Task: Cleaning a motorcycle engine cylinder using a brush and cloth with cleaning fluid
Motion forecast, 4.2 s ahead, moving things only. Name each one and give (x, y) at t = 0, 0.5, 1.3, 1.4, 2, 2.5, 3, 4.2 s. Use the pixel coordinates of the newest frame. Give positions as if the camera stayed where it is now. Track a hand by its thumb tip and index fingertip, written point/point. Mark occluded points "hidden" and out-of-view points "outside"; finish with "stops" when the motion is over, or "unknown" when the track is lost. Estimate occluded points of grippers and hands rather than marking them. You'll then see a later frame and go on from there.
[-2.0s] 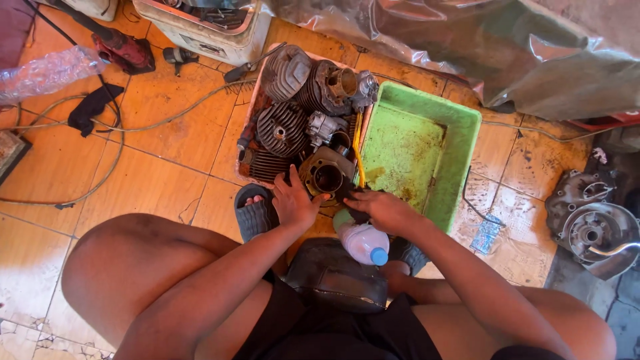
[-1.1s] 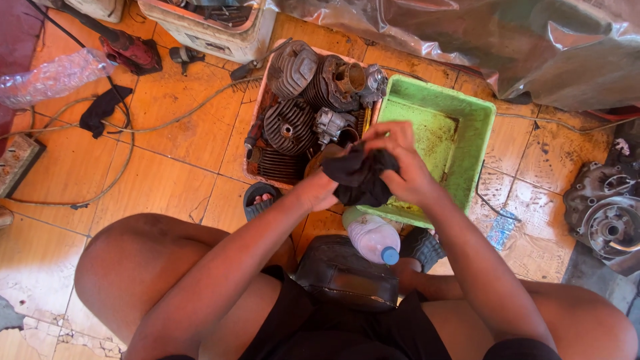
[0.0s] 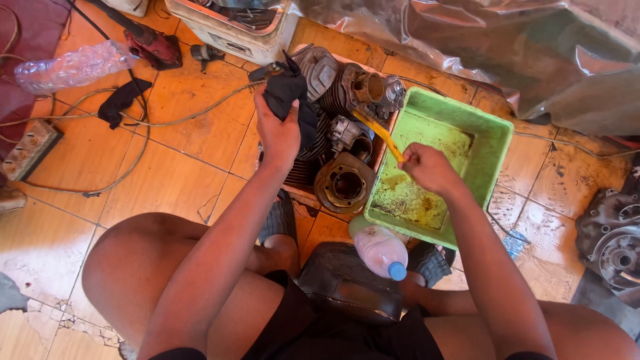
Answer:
black cleaning cloth: (289, 98) (323, 116) (339, 168) (335, 170) (327, 194) (346, 247) (390, 172) (343, 232)
yellow-handled brush: (380, 132) (362, 122) (338, 115) stops
rusty finned engine cylinder: (345, 184) (345, 184) (341, 201) (338, 202) (345, 190) (346, 191) (353, 203) (351, 184)
left hand: (293, 95)/(267, 79) (331, 129)/(321, 96) (316, 176)/(332, 155) (313, 181)/(327, 161) (308, 225)/(320, 200) (333, 243)/(347, 236) (367, 192)/(383, 135) (354, 164)/(357, 144)
right hand: (402, 169)/(404, 166) (358, 142)/(365, 146) (338, 202)/(361, 183) (341, 202)/(361, 183) (342, 204)/(359, 185) (350, 209)/(361, 200) (386, 173)/(388, 163) (360, 233)/(330, 228)

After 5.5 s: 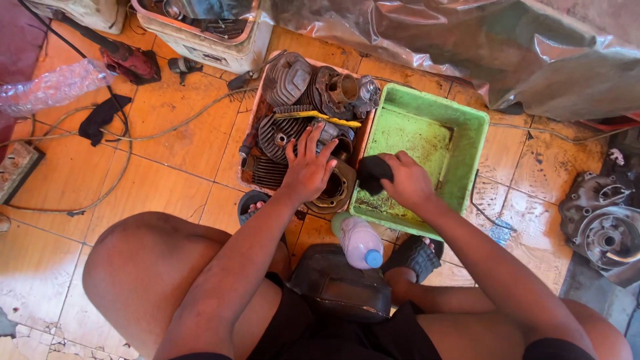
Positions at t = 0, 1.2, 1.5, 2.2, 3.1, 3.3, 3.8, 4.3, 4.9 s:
black cleaning cloth: (374, 174) (358, 194) (365, 199) (315, 226) (354, 178) (348, 198) (386, 177) (453, 185) (451, 191)
left hand: (334, 159)/(335, 142) (334, 158)/(335, 142) (333, 157)/(335, 143) (333, 158)/(334, 143) (332, 156)/(334, 143) (332, 156)/(333, 143) (330, 155)/(329, 140) (336, 199)/(332, 196) (338, 195)/(314, 177)
right hand: (383, 183)/(381, 157) (343, 205)/(345, 203) (340, 201)/(342, 199) (324, 238)/(319, 223) (351, 190)/(360, 178) (351, 208)/(359, 203) (403, 153)/(386, 154) (456, 176)/(460, 156) (462, 178)/(467, 171)

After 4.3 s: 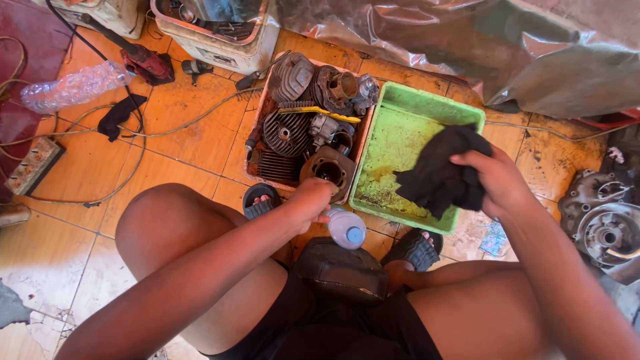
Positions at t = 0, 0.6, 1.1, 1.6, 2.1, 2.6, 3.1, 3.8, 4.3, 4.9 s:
black cleaning cloth: (445, 172) (442, 175) (434, 156) (446, 156) (398, 168) (425, 203) (370, 141) (401, 181) (367, 146) (390, 126)
rusty finned engine cylinder: (328, 174) (333, 174) (334, 170) (364, 183) (362, 181) (365, 180) (356, 179) stops
left hand: (336, 190)/(333, 188) (338, 188)/(315, 171) (344, 185)/(327, 167) (351, 191)/(369, 172) (354, 198)/(358, 161) (360, 200)/(365, 163) (361, 218)/(363, 188) (364, 198)/(364, 203) (366, 197)/(366, 201) (372, 202)/(371, 203)
right hand: (447, 162)/(451, 145) (451, 163)/(456, 156) (442, 141)/(450, 138) (446, 150)/(457, 137) (404, 182)/(397, 159) (391, 203)/(386, 190) (378, 150)/(367, 140) (387, 167)/(378, 167) (380, 161)/(359, 148) (363, 148)/(343, 156)

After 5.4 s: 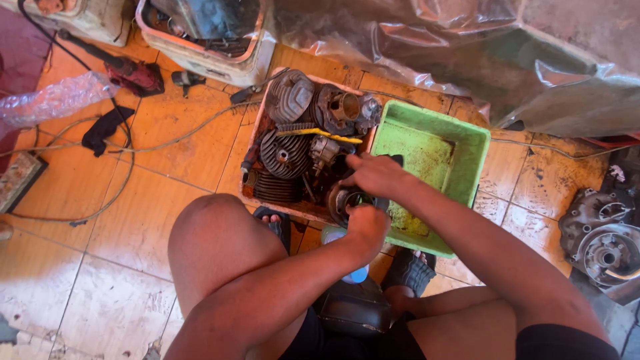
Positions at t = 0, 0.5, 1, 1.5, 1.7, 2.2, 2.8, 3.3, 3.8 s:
black cleaning cloth: (392, 161) (377, 162) (362, 163) (356, 173) (379, 160) (418, 227) (412, 238) (387, 235) (398, 224)
rusty finned engine cylinder: (356, 202) (355, 206) (354, 208) (351, 214) (357, 204) (360, 202) (359, 201) (369, 196) (375, 191)
left hand: (370, 223)/(372, 226) (375, 230)/(375, 227) (376, 232)/(377, 229) (386, 222)/(385, 217) (376, 227)/(376, 227) (362, 222)/(363, 211) (377, 196)/(374, 199) (372, 189)/(360, 192) (381, 190)/(375, 188)
right hand: (354, 184)/(347, 191) (343, 184)/(341, 193) (324, 191)/(312, 187) (319, 193)/(311, 188) (342, 178)/(342, 173) (417, 217)/(415, 206) (414, 236)/(410, 224) (396, 250)/(386, 226) (362, 223)/(355, 217)

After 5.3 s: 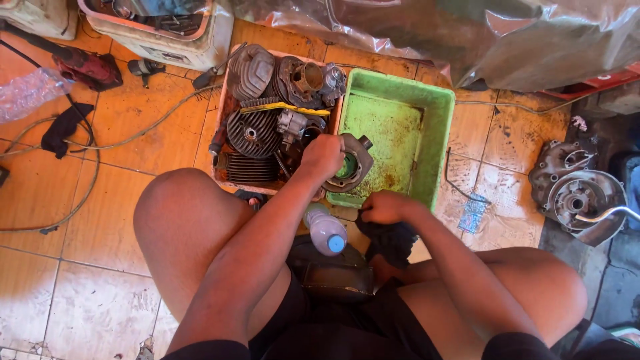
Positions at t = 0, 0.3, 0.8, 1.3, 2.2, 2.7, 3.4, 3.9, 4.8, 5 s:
black cleaning cloth: (388, 236) (395, 192) (362, 155) (352, 167) (339, 142) (347, 148) (343, 167) (347, 168) (334, 185) (337, 172)
rusty finned engine cylinder: (345, 163) (345, 162) (343, 164) (339, 165) (336, 174) (338, 160) (336, 173) (344, 168) (339, 167) (335, 172)
left hand: (346, 154)/(344, 151) (336, 157)/(326, 143) (338, 157)/(327, 155) (331, 157)/(327, 155) (332, 148)/(323, 153) (332, 131)/(315, 126) (341, 143)/(346, 122) (334, 166)/(342, 142) (344, 144)/(337, 131) (338, 140)/(325, 121)
right hand: (358, 219)/(363, 218) (384, 162)/(387, 166) (363, 162)/(359, 139) (365, 161)/(366, 128) (337, 166)/(340, 131) (314, 168)/(327, 160) (348, 136)/(348, 127) (343, 191)/(354, 142) (327, 157)/(337, 143) (340, 154)/(349, 140)

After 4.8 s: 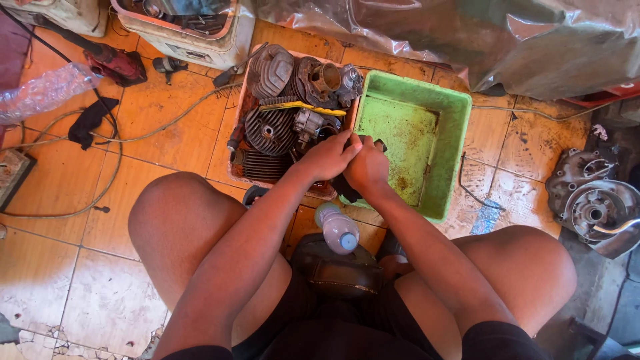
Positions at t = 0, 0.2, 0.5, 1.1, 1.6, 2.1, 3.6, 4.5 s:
black cleaning cloth: (347, 184) (351, 171) (367, 155) (468, 124) (464, 141) (457, 140) (390, 181) (383, 168)
left hand: (361, 143)/(353, 131) (354, 139)/(342, 120) (353, 158)/(350, 149) (349, 169)/(347, 169) (367, 161)/(364, 160) (362, 155)/(359, 145) (361, 140)/(349, 145) (360, 143)/(337, 148)
right hand: (342, 157)/(352, 143) (355, 154)/(364, 141) (373, 146)/(387, 141) (477, 105)/(474, 112) (476, 122)/(474, 128) (467, 120)/(469, 124) (391, 161)/(389, 167) (385, 157)/(390, 159)

